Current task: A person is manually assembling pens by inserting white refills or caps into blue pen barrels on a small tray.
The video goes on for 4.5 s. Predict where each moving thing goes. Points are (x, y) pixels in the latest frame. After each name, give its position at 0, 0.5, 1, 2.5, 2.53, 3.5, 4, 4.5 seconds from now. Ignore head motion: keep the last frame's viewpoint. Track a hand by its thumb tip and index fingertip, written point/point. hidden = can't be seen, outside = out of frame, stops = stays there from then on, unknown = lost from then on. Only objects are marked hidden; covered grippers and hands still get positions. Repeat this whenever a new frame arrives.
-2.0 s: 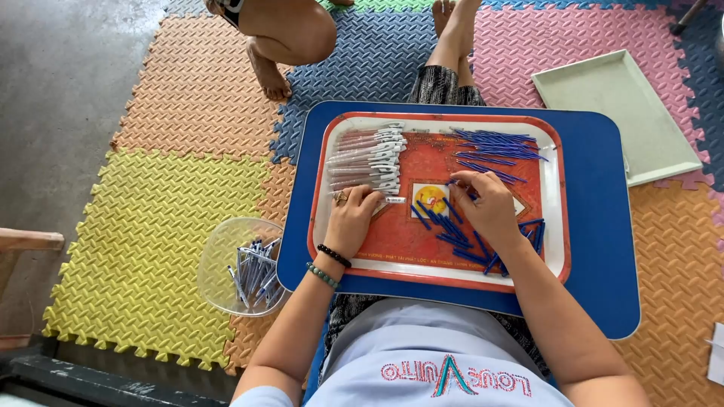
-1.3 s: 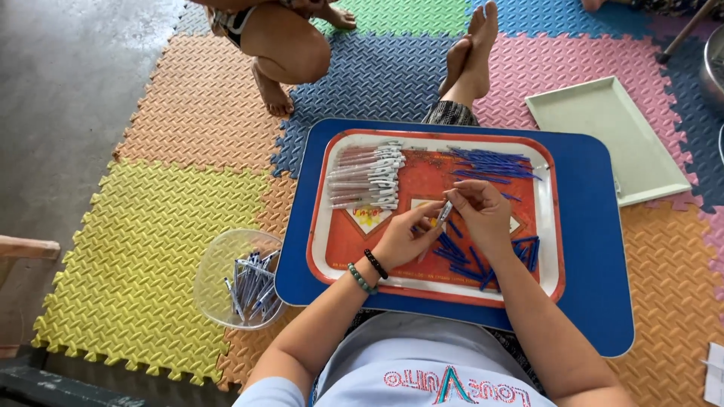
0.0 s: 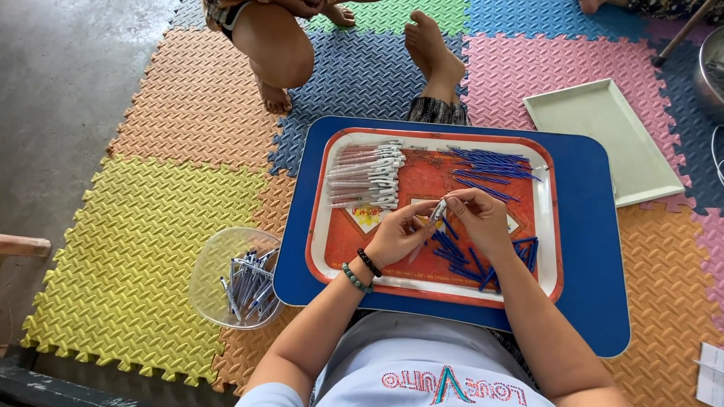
clear pen barrel with white clip: (430, 225) (413, 214) (414, 214) (426, 230) stops
short blue pen tube: hidden hidden hidden hidden hidden (447, 219) (450, 206) (449, 196)
left hand: (436, 225)/(436, 200) (417, 209)/(411, 180) (416, 209)/(413, 183) (431, 230)/(438, 212) (430, 230)/(438, 212) (418, 225)/(427, 199) (420, 227)/(429, 201) (427, 227)/(431, 201)
right hand: (449, 198)/(450, 197) (491, 195)/(493, 192) (474, 211)/(477, 205) (445, 213)/(442, 210) (445, 214)/(441, 210) (442, 224)/(448, 217) (451, 210)/(447, 201) (450, 203)/(451, 187)

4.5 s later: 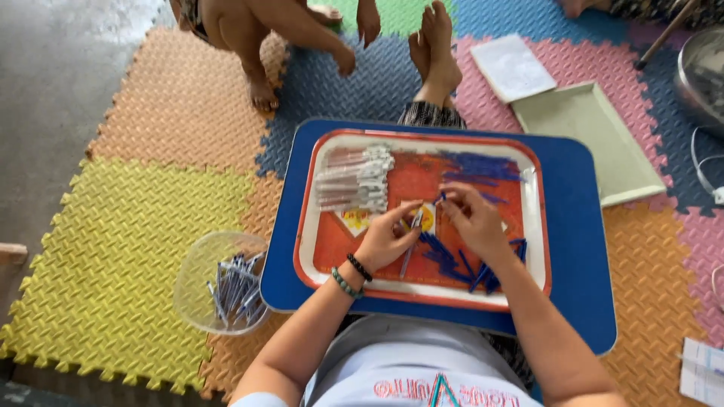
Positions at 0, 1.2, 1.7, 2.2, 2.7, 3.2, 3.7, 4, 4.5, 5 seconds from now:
clear pen barrel with white clip: (413, 235) (417, 237) (418, 235) (426, 233) (427, 231) (425, 229) (425, 225) (424, 226) (424, 226) (248, 196)
left hand: (418, 229)/(421, 203) (424, 236)/(429, 212) (425, 231)/(424, 212) (430, 242)/(433, 223) (429, 242)/(432, 224) (423, 236)/(426, 219) (422, 232)/(425, 217) (422, 231)/(424, 216) (422, 233)/(424, 217) (254, 211)/(247, 198)
right hand: (441, 206)/(442, 189) (431, 205)/(433, 191) (436, 203)/(439, 179) (453, 191)/(456, 179) (458, 188)/(460, 184) (453, 190)/(449, 187) (449, 195)/(445, 194) (446, 197)/(442, 198) (447, 199)/(444, 196) (526, 198)/(543, 184)

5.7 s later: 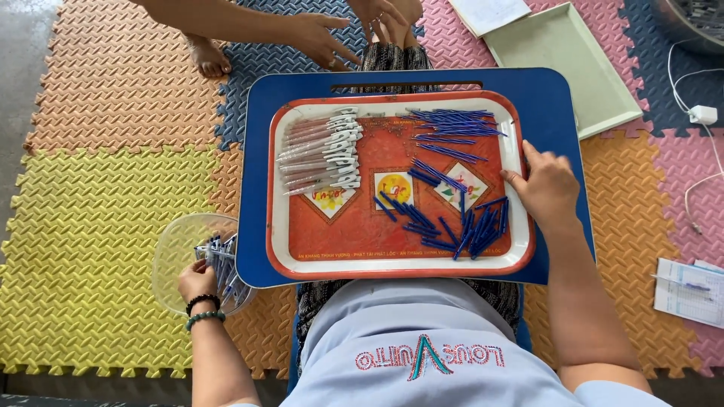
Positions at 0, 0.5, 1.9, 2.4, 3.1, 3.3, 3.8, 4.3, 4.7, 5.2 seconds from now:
left hand: (213, 261)/(208, 254) (251, 182)/(252, 169) (393, 192)/(396, 170) (392, 187)/(392, 166) (395, 190)/(394, 172) (399, 192)/(400, 175) (388, 186)/(386, 167) (389, 189)/(387, 171) (389, 190)/(389, 170) (396, 192)/(396, 175)
right hand: (502, 173)/(525, 143) (413, 147)/(419, 143) (418, 142)/(424, 133) (433, 157)/(433, 153) (420, 152)/(418, 149) (416, 153)/(416, 151) (440, 173)/(440, 167) (444, 154)/(439, 152) (445, 149)/(439, 148) (451, 133)/(444, 134)

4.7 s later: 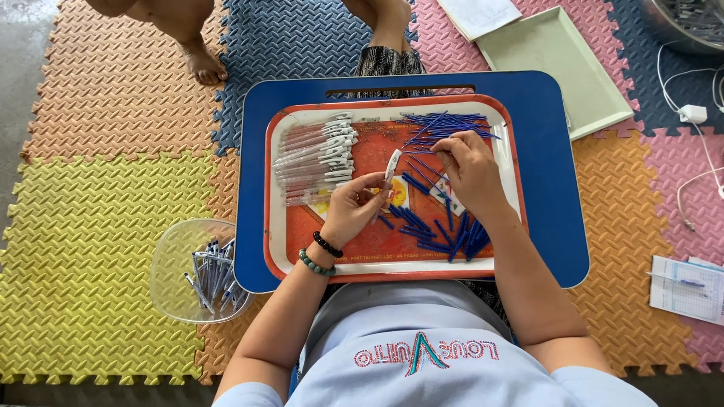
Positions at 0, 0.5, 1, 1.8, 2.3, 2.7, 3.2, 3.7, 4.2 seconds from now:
clear pen barrel with white clip: (387, 181) (391, 186) (392, 190) (384, 167) (356, 161) (361, 162) (359, 161) (370, 166) (375, 171)
short blue pen tube: hidden hidden hidden hidden hidden hidden hidden (424, 196) (402, 146)
bunch of short blue pen tubes: (448, 232) (448, 232) (448, 232) (448, 232) (438, 230) (423, 219) (400, 161) (405, 167) (405, 167)
left hand: (386, 192)/(385, 173) (392, 195)/(393, 178) (392, 196)/(395, 178) (385, 185)/(384, 163) (354, 172)/(351, 158) (363, 175)/(359, 158) (359, 174)/(355, 157) (369, 180)/(367, 163) (375, 184)/(372, 164)
right hand: (441, 151)/(434, 150) (446, 136)/(439, 136) (409, 163)/(390, 163) (338, 237)/(325, 227) (444, 261)/(441, 202) (423, 250)/(420, 195) (405, 188)/(406, 180) (426, 199)/(429, 190) (403, 156)/(401, 139)

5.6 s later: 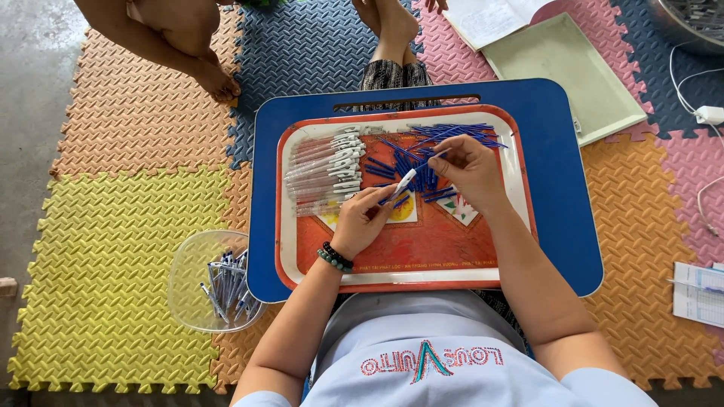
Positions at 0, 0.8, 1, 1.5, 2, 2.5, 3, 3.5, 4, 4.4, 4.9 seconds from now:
clear pen barrel with white clip: (397, 191) (398, 193) (398, 192) (395, 192) (394, 192) (395, 191) (389, 187) (368, 184) (362, 185) (356, 182) (195, 254)
short blue pen tube: (429, 161) (421, 164) (418, 163) (414, 160) (412, 164) hidden hidden hidden hidden hidden hidden
left hand: (392, 204)/(399, 186) (394, 206)/(397, 190) (394, 204)/(394, 188) (392, 203)/(393, 187) (390, 202)/(391, 187) (390, 200)/(392, 188) (387, 196)/(385, 179) (371, 189)/(370, 171) (366, 190)/(361, 170) (360, 191)/(352, 169) (212, 259)/(201, 253)
right hand: (431, 162)/(435, 149) (426, 151)/(427, 140) (423, 149)/(424, 143) (422, 148)/(419, 146) (419, 153)/(415, 154) (414, 160)/(413, 165) (418, 150)/(413, 151) (406, 140)/(410, 140) (412, 141)/(412, 140) (401, 166)/(400, 164) (427, 173)/(426, 171)

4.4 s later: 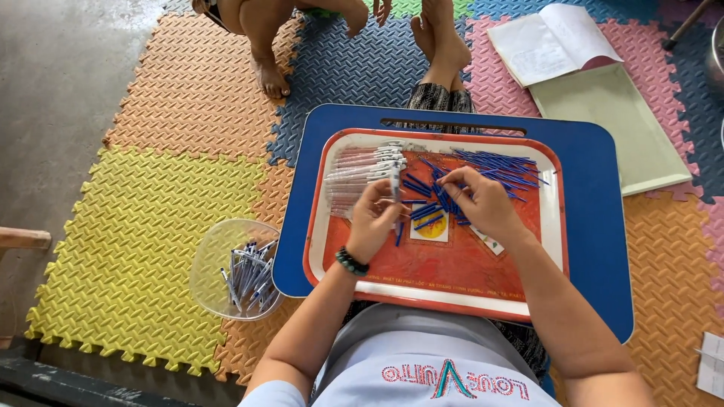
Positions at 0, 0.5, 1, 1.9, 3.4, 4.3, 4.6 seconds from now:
clear pen barrel with white clip: (396, 196) (226, 239) hidden hidden hidden hidden hidden
clear pen barrel with white clip: hidden (368, 220) (368, 220) (433, 204) (415, 202) (432, 218) (434, 221)
left hand: (398, 205)/(394, 182) (241, 247)/(231, 240) (273, 208)/(269, 195) (425, 209)/(434, 196) (411, 208)/(416, 192) (429, 223)/(434, 211) (431, 228)/(438, 215)
right hand: (444, 187)/(444, 185) (469, 198)/(468, 195) (427, 210)/(419, 207) (453, 178)/(458, 168) (494, 192)/(494, 188) (535, 162)/(531, 164) (519, 165)/(517, 166)

